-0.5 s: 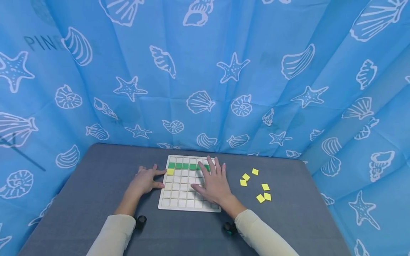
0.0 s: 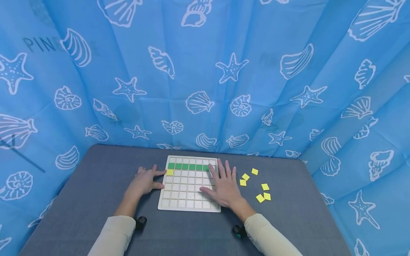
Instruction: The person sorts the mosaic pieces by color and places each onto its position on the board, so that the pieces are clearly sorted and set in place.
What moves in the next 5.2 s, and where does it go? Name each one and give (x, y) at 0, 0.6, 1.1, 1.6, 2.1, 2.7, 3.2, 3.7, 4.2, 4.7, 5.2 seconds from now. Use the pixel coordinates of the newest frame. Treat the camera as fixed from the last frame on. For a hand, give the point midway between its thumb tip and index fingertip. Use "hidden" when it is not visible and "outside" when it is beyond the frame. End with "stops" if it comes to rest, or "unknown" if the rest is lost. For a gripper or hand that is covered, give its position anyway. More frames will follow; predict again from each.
yellow square mosaic tile: (243, 183) (243, 183) (243, 183) (243, 183) (243, 185) (238, 183) (231, 178) (218, 171) (210, 169) (200, 169) (192, 169)
right hand: (209, 176) (225, 176) (238, 180) (245, 183) (245, 185) (241, 183) (233, 177) (221, 170) (214, 168) (203, 167) (195, 168)

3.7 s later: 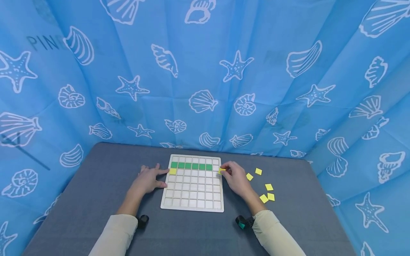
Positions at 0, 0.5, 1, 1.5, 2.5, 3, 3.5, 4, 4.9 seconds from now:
yellow square mosaic tile: (222, 171) (214, 169) (203, 168) (195, 168) (180, 171) stops
right hand: (225, 170) (217, 168) (206, 167) (198, 167) (184, 169) (184, 172) (184, 174) (187, 169) (202, 173)

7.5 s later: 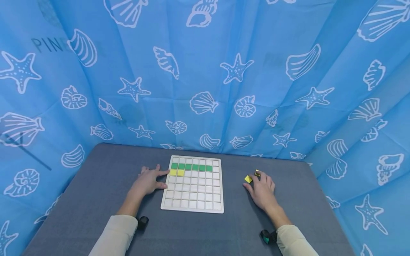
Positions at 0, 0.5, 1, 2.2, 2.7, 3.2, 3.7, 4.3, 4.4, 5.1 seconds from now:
yellow square mosaic tile: (248, 179) (246, 181) (245, 181) (228, 177) (218, 177) (207, 173) (197, 174) (189, 172) stops
right hand: (251, 180) (251, 182) (248, 181) (232, 176) (222, 176) (211, 173) (202, 173) (192, 171) stops

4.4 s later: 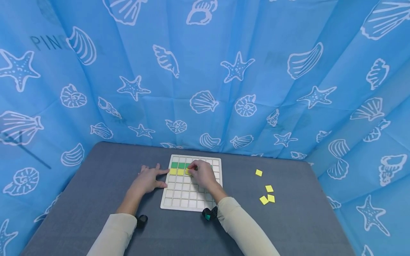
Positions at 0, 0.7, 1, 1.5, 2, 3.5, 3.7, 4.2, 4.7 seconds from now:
right hand: (192, 170) (191, 173) (191, 176) (193, 174) (198, 169) (228, 174) (232, 174) (242, 173) (253, 172)

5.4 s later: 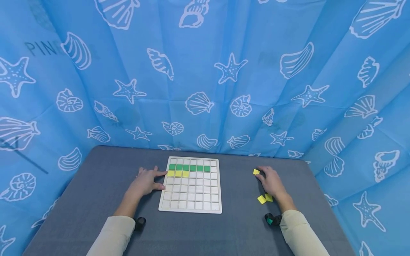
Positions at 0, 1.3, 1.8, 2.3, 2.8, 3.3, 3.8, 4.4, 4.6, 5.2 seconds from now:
yellow square mosaic tile: (256, 172) (244, 172) (233, 171) (221, 169) (207, 169) (197, 172) (191, 173) stops
right hand: (261, 171) (249, 171) (238, 170) (226, 168) (212, 170) (202, 171) (197, 173) (197, 174) stops

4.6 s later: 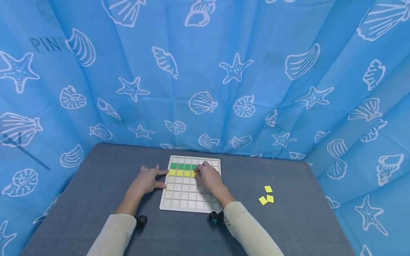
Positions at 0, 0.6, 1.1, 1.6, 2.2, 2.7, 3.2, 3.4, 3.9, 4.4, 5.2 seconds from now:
right hand: (199, 174) (198, 176) (199, 172) (204, 173) (216, 172) (226, 173) unknown

